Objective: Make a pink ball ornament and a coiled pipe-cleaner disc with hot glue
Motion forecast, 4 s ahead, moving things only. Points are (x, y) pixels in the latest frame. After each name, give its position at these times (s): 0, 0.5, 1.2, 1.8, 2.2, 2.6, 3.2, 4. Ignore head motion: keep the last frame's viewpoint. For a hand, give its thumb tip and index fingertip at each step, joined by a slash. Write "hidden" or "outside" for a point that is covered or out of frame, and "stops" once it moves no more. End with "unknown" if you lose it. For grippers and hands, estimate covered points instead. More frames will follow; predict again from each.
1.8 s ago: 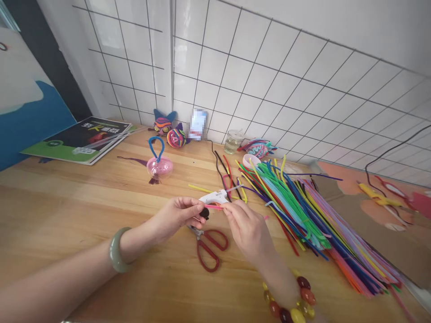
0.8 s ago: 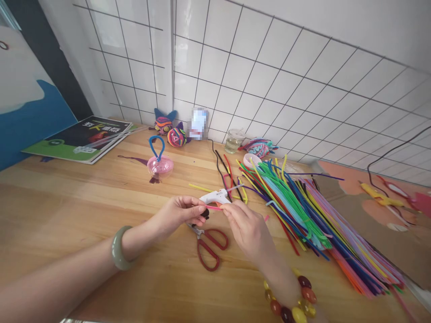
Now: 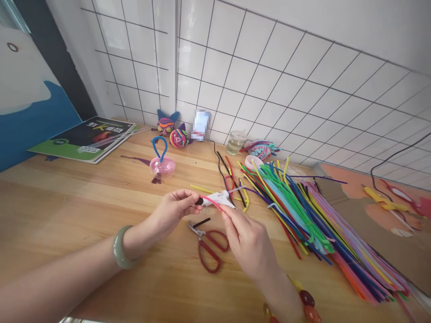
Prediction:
black coiled pipe-cleaner disc: (199, 201) (203, 204) (200, 202) (202, 206) (205, 209) (206, 210) stops
pink pipe cleaner: (220, 208) (228, 256) (216, 259) (215, 260) (213, 262) (214, 263) (223, 267) (223, 265)
left hand: (200, 197)/(200, 199) (202, 200)/(202, 203) (200, 199)/(199, 200) (201, 202)/(203, 205) (203, 205)/(204, 209) (203, 205)/(206, 210) (208, 210)/(211, 213) (207, 210)/(208, 213)
right hand: (227, 217)/(219, 206) (218, 216)/(210, 202) (208, 218)/(202, 202) (210, 213)/(201, 211) (210, 212)/(205, 214) (210, 212)/(206, 216) (214, 215)/(211, 222) (215, 213)/(208, 216)

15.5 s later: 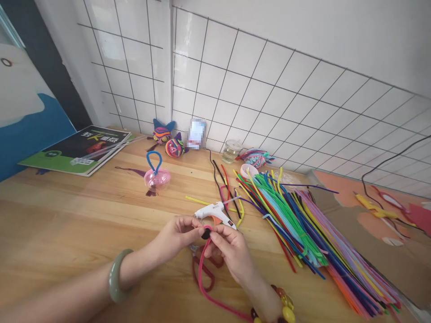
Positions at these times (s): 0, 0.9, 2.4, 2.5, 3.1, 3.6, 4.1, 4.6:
pink pipe cleaner: (203, 290) (201, 285) (199, 280) (201, 281) (212, 280) (210, 280) (210, 280) (201, 283)

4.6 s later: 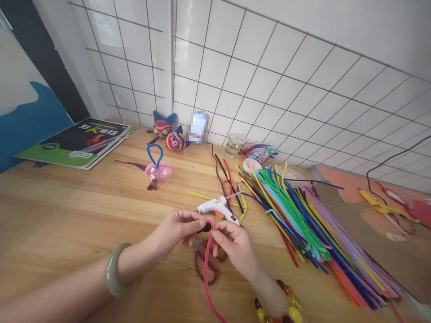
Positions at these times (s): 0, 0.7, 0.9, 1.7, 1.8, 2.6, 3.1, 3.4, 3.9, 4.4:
black coiled pipe-cleaner disc: (207, 227) (208, 228) (208, 228) (209, 228) (209, 228) (209, 227) (204, 217) (191, 198) (193, 203) (192, 202)
pink pipe cleaner: (206, 279) (192, 281) (192, 281) (193, 282) (194, 282) (193, 281) (196, 280) (186, 289) (180, 286) (180, 286)
white hot glue gun: (218, 205) (218, 205) (218, 205) (218, 205) (218, 205) (218, 205) (218, 205) (218, 205) (218, 207) (234, 192)
left hand: (208, 222)/(207, 227) (208, 223)/(210, 227) (208, 222)/(210, 228) (210, 224)/(210, 230) (209, 224)/(210, 229) (208, 224)/(211, 227) (206, 218)/(205, 223) (193, 199)/(192, 202) (194, 202)/(193, 202) (194, 203)/(193, 195)
right hand: (212, 229)/(209, 234) (210, 230)/(207, 236) (210, 230)/(208, 237) (212, 229)/(211, 236) (212, 229)/(211, 237) (211, 229)/(210, 239) (217, 224)/(215, 231) (204, 245)/(200, 252) (228, 215)/(226, 215) (243, 206)/(239, 206)

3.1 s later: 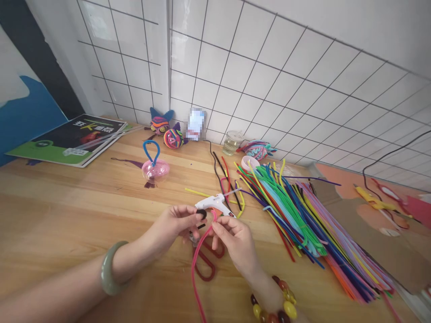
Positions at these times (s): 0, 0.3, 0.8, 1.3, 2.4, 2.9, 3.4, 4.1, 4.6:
black coiled pipe-cleaner disc: (201, 214) (188, 195) (190, 200) (189, 199) (188, 199) (190, 204) stops
pink pipe cleaner: (193, 276) (183, 286) (175, 283) stops
white hot glue gun: (215, 203) (215, 203) (215, 204) (231, 190) (230, 208) stops
left hand: (203, 215)/(203, 220) (191, 196)/(190, 199) (191, 199)/(190, 199) (191, 200)/(191, 192) (188, 200)/(189, 190) (190, 205)/(191, 201) stops
right hand: (214, 221)/(212, 228) (201, 242)/(198, 248) (226, 212)/(224, 212) (241, 203)/(236, 203) (232, 217)/(227, 217) (230, 219)/(227, 216) stops

